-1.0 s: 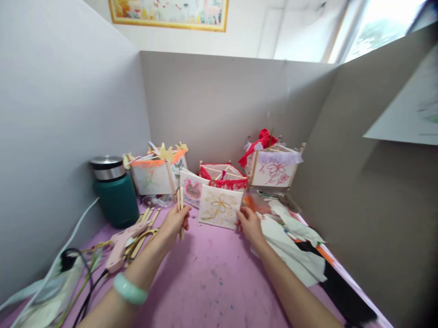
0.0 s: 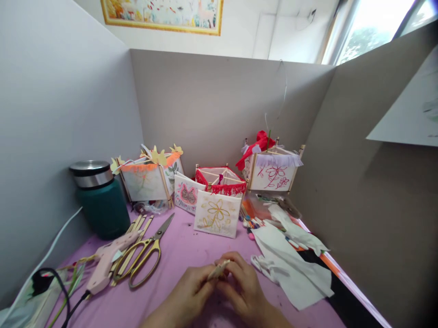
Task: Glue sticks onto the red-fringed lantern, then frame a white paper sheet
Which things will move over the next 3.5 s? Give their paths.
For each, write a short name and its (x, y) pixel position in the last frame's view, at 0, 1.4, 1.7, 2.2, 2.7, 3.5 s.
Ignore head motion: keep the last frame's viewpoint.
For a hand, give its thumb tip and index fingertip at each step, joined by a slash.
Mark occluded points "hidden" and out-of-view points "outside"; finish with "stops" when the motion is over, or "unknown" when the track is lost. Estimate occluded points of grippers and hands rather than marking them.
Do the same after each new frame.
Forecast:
bundle of wooden sticks: (218, 271) (210, 265) (218, 266) (215, 271) (203, 260) (204, 254)
small white paper scrap: (267, 267) (267, 267) (267, 267) (267, 267) (277, 253) (293, 233)
left hand: (221, 279)/(229, 290) (222, 274)/(225, 277) (227, 280)/(224, 290) (222, 271)/(228, 274) (212, 258)/(211, 263) (214, 261)/(206, 272)
right hand: (221, 284)/(216, 269) (225, 266)/(218, 259) (220, 268)/(217, 269) (218, 264)/(215, 268) (249, 257)/(246, 250) (292, 231)/(288, 228)

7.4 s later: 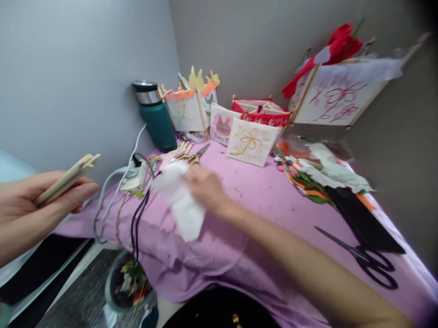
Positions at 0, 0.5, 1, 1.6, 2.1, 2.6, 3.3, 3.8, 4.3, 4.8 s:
bundle of wooden sticks: hidden (107, 178) (172, 152) (228, 130) (224, 139) (226, 135) (227, 163) (229, 178) (230, 197) (225, 228)
white paper sheet: (182, 200) (168, 219) (175, 224) (262, 155) (258, 166) (252, 192) (242, 206) (235, 207) (243, 203) (242, 201)
right hand: (185, 179)/(182, 177) (162, 214)/(159, 211) (176, 208)/(169, 212) (287, 150)/(272, 146) (290, 140)/(283, 143) (289, 178)/(281, 171) (271, 184)/(272, 175) (247, 207)/(258, 187) (274, 213)/(268, 214) (276, 217)/(274, 223)

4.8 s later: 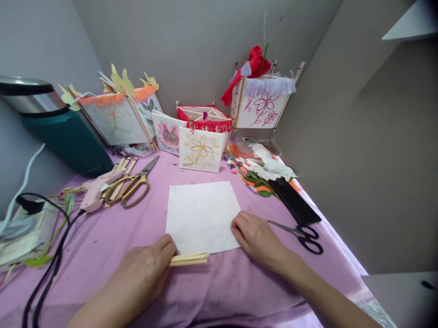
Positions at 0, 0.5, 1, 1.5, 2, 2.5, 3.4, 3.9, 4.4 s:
bundle of wooden sticks: (187, 260) (165, 266) (137, 273) (165, 272) (164, 226) (162, 193) (177, 181) (188, 220) (186, 220)
right hand: (236, 226)/(235, 232) (108, 276)/(93, 278) (183, 239)/(180, 242) (220, 231)/(216, 233) (263, 231)/(258, 227) (298, 231)/(291, 216) (242, 194)/(240, 196) (234, 178)/(232, 183) (206, 212)/(206, 187)

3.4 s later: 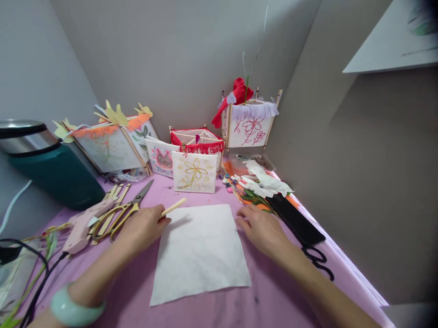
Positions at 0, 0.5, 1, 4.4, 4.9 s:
bundle of wooden sticks: (172, 208) (185, 251) (183, 251) hidden hidden
black smartphone: (296, 220) (296, 220) (296, 220) (280, 204) (287, 214)
left hand: (169, 217)/(164, 220) (178, 256)/(183, 235) (177, 256)/(178, 233) unknown
right hand: (240, 218)/(238, 219) (231, 199)/(230, 204) (203, 241)/(203, 211) (282, 215)/(292, 200) (271, 230)/(265, 221)

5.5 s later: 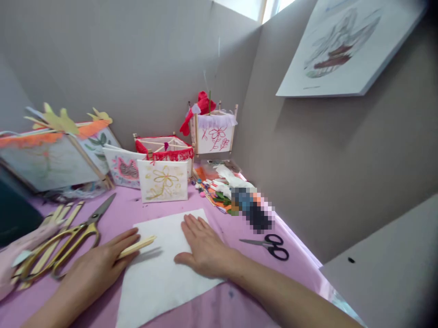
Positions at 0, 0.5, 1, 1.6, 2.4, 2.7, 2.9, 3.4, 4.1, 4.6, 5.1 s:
bundle of wooden sticks: (136, 247) (132, 240) (129, 238) (127, 235) (135, 247) (134, 249) (133, 249) (133, 248) (133, 249) (132, 249) (53, 257)
left hand: (135, 250)/(142, 234) (129, 254)/(139, 233) (123, 248)/(139, 231) (124, 245)/(138, 228) (136, 263)/(143, 235) (136, 266)/(142, 236) (137, 264)/(142, 236) (138, 264)/(143, 235) (137, 261)/(142, 235) (137, 263)/(143, 235) (79, 267)/(91, 251)
right hand: (176, 258)/(184, 223) (160, 254)/(170, 219) (123, 300)/(135, 249) outside (181, 237)/(193, 213) (154, 252)/(158, 224) (178, 239)/(187, 214) (187, 284)/(196, 240) (186, 244)/(195, 216) (196, 285)/(200, 241) outside/(122, 281)

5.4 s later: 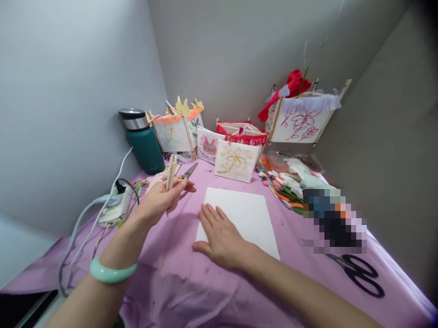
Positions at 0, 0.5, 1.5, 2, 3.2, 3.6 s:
bundle of wooden sticks: (170, 178) (201, 169) (194, 174) hidden (199, 178) (209, 191)
left hand: (190, 182)/(193, 186) (210, 177)/(208, 182) (202, 176)/(201, 181) unknown
right hand: (191, 247)/(198, 213) (220, 216)/(224, 197) (233, 217)/(235, 200) (223, 199)/(219, 196) (201, 196)/(191, 187) (217, 177)/(220, 185)

